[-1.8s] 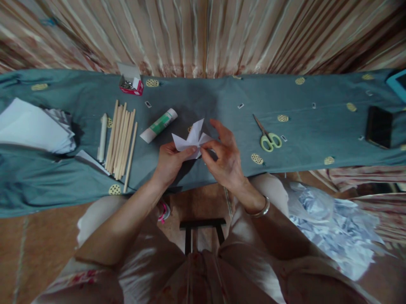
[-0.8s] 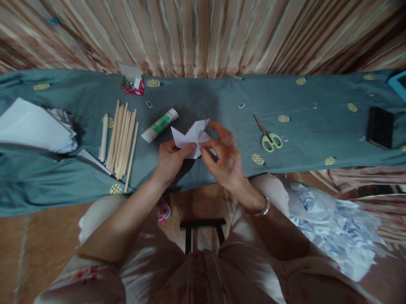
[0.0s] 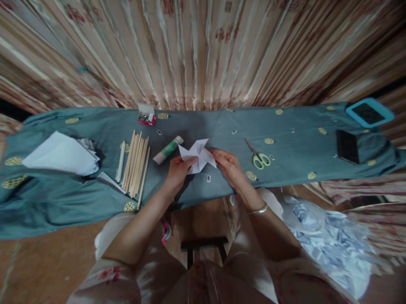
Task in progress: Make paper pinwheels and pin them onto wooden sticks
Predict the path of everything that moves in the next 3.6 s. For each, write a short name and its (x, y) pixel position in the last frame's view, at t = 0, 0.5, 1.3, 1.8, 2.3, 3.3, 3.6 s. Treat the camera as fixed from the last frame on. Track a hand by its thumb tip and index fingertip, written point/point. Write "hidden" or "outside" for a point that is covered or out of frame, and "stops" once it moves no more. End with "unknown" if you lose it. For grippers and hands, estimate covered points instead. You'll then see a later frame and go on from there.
white paper pinwheel: (199, 155) (199, 157) (201, 158) (199, 157) (200, 157) (194, 152) (189, 150)
left hand: (201, 158)/(197, 158) (202, 160)/(201, 160) (203, 161)/(201, 159) (202, 160)/(200, 160) (203, 161)/(200, 159) (195, 155)/(192, 155) (190, 153)/(188, 153)
right hand: (212, 154)/(206, 155) (202, 159)/(203, 159) (200, 160)/(200, 158) (201, 162)/(202, 160) (201, 162)/(201, 159) (210, 154)/(210, 159) (208, 154)/(208, 159)

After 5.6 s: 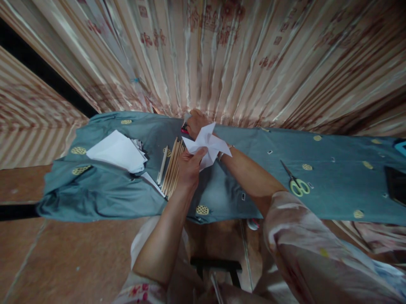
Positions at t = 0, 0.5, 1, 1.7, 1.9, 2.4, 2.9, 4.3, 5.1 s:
white paper pinwheel: (207, 146) (208, 146) (209, 145) (232, 162) (233, 163) (235, 165) (238, 169) (250, 186) (250, 187)
small metal thumbtack: hidden hidden hidden (242, 178) (243, 179) hidden hidden (253, 190) (254, 191)
left hand: (210, 148)/(205, 146) (210, 149)/(206, 147) (210, 149)/(207, 147) (234, 165)/(229, 163) (235, 166)/(230, 163) (236, 168)/(232, 165) (240, 171)/(235, 169) (259, 192)/(249, 189) (258, 193)/(249, 190)
right hand: (188, 127)/(188, 130) (187, 127)/(188, 126) (207, 127)/(206, 130) (244, 180)/(241, 180) (246, 182)/(243, 182) (242, 185)/(238, 186) (248, 191)/(241, 190) (256, 194)/(253, 194) (256, 193)/(255, 193)

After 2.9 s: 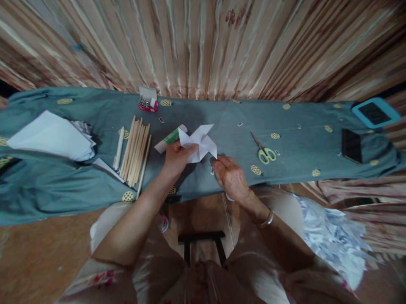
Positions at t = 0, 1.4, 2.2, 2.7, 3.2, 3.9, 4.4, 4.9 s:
white paper pinwheel: (199, 144) (209, 159) stops
left hand: (200, 146)/(197, 145) (216, 164)/(210, 163) (215, 165)/(209, 164) (218, 167)/(211, 162) (217, 165)/(209, 162) (216, 166)/(209, 164) (214, 164)/(208, 163) (212, 163)/(207, 162)
right hand: (214, 166)/(209, 167) (215, 167)/(212, 167) (214, 166)/(214, 166) (215, 165)/(214, 165) (214, 165)/(219, 150) (215, 165)/(219, 146) (214, 163)/(218, 148) (212, 162)/(217, 151)

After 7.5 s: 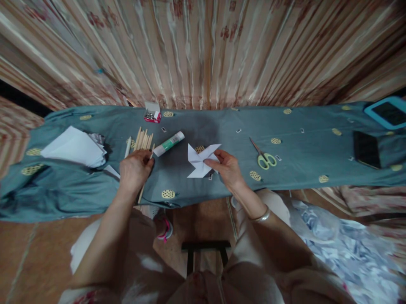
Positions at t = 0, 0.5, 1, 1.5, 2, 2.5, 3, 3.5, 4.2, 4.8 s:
white paper pinwheel: (202, 160) (206, 169) (215, 184) (218, 184) (219, 184) (219, 185) (218, 183) (219, 179) (217, 186) (217, 185)
wooden stick: (145, 177) (168, 184) (198, 196) (206, 190) (207, 191) (207, 192) (207, 192) (203, 211) (212, 224) (212, 224)
left hand: (152, 160)/(154, 156) (178, 168)/(175, 164) (208, 183)/(207, 187) (210, 185)/(210, 187) (213, 186)/(209, 189) (213, 188)/(209, 189) (213, 189)/(209, 192) (219, 192)/(216, 193) (221, 206)/(219, 206) (222, 207)/(219, 209)
right hand: (203, 161)/(210, 154) (208, 171)/(211, 163) (222, 182)/(221, 181) (226, 184)/(219, 181) (226, 185)/(222, 181) (226, 185)/(223, 182) (227, 183)/(224, 181) (220, 179)/(221, 176) (221, 185)/(216, 180) (220, 185)/(216, 181)

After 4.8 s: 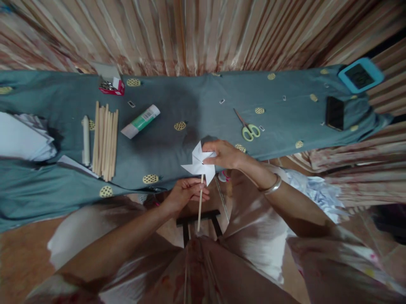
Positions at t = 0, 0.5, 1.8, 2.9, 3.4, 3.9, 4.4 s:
white paper pinwheel: (202, 163) (201, 162) (182, 125) (171, 94) (186, 104) (183, 103) (180, 101)
wooden stick: (200, 201) (201, 200) (188, 166) (176, 138) (181, 144) (181, 143) (180, 140)
small metal thumbtack: hidden hidden (182, 125) (171, 94) (187, 104) (184, 103) (180, 101)
left hand: (209, 184)/(206, 186) (210, 186)/(207, 186) (193, 151)/(194, 151) (179, 131)/(176, 132) (188, 139)/(183, 140) (187, 139)/(182, 140) (184, 136)/(180, 137)
right hand: (205, 162)/(201, 160) (204, 162)/(201, 158) (202, 119)/(197, 129) (190, 113)/(195, 126) (203, 95)/(204, 104) (198, 99)/(202, 110) (192, 106)/(197, 114)

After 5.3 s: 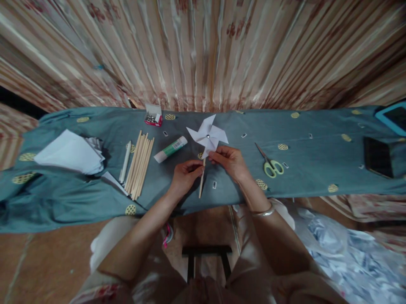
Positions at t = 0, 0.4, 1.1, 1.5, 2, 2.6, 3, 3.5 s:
right hand: (207, 153)/(211, 158) (229, 137)/(229, 152) (230, 138)/(228, 144) (234, 138)/(231, 148) (230, 142)/(229, 151) (225, 148)/(225, 155) (218, 151)/(221, 158) (212, 154)/(215, 161)

